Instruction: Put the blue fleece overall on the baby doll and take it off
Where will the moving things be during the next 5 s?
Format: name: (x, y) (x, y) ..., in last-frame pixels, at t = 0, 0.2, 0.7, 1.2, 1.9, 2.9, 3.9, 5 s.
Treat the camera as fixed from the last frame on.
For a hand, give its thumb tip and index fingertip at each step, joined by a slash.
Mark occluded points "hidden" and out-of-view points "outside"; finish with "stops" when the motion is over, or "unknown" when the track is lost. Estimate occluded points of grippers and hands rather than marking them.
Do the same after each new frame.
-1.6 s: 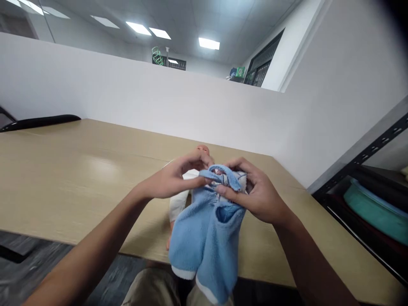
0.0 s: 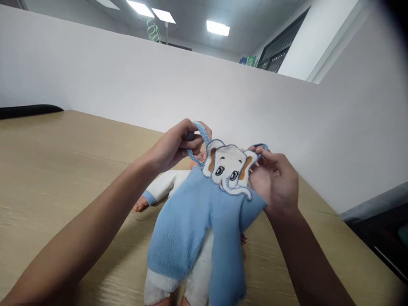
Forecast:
blue fleece overall: (205, 212) (207, 202) (191, 213) (203, 212) (207, 213) (209, 289) outside outside
left hand: (204, 129)/(207, 141) (203, 128)/(209, 138) (211, 135)/(214, 154) (202, 159)/(207, 167) (220, 192)/(218, 179) (185, 250)/(185, 246) outside/(171, 282) (147, 301)/(153, 267)
right hand: (260, 151)/(258, 156) (264, 148)/(264, 155) (225, 181)/(237, 142) (235, 172)/(228, 156) (220, 215)/(209, 190) unknown

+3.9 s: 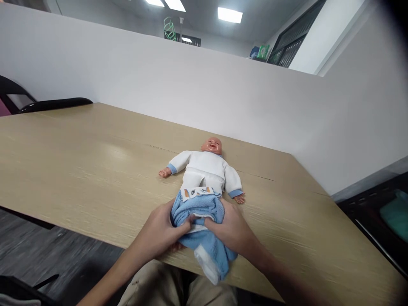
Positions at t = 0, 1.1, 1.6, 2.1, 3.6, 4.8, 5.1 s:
blue fleece overall: (203, 228) (192, 223) (194, 227) (197, 202) (214, 209) (221, 206) (217, 201)
left hand: (196, 217)/(193, 209) (178, 219)/(179, 207) (180, 212)/(182, 198) (183, 190)/(188, 185) (219, 202)/(223, 206) (210, 213)/(219, 210) (213, 203)/(219, 203)
right hand: (205, 218)/(204, 208) (198, 214)/(201, 210) (195, 223)/(193, 201) (197, 209)/(199, 190) (231, 220)/(227, 218) (240, 210)/(222, 204) (237, 195)/(230, 202)

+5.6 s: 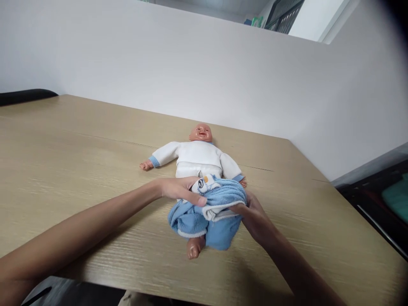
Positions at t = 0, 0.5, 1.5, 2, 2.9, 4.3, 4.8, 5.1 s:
blue fleece overall: (209, 211) (213, 226) (208, 237) (208, 218) (197, 201) (196, 191) stops
left hand: (207, 211)/(211, 209) (208, 230)/(206, 229) (207, 240)/(215, 208) (200, 230)/(207, 212) (187, 191)/(189, 181) (185, 160)/(184, 165) (175, 173)/(179, 172) (178, 166)/(182, 168)
right hand: (225, 205)/(218, 193) (225, 225)/(222, 209) (226, 242)/(225, 227) (225, 226)/(222, 210) (219, 184)/(217, 186) (214, 168)/(212, 170) (223, 175)/(216, 174) (223, 169)/(218, 168)

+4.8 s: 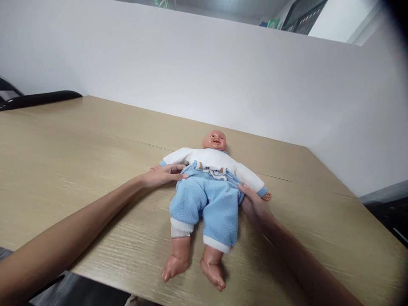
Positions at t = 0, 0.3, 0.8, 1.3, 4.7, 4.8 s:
left hand: (189, 178)/(192, 177) (192, 170)/(194, 172) (185, 183)/(188, 179) (186, 172)/(193, 171) (189, 158)/(189, 162) (189, 159)/(188, 162)
right hand: (237, 182)/(229, 180) (238, 177)/(231, 175) (236, 190)/(229, 183) (240, 189)/(238, 188) (240, 175)/(240, 177) (235, 176)/(237, 178)

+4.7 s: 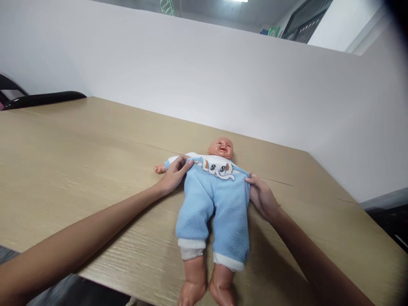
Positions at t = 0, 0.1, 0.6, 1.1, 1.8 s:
left hand: (194, 161)/(193, 165) (194, 162)/(192, 165) (192, 162)/(191, 164) (190, 165)/(190, 167) (185, 155)/(185, 157)
right hand: (244, 179)/(244, 180) (240, 179)/(241, 181) (203, 144)/(203, 146) (183, 156)/(179, 154) (199, 155)/(193, 157)

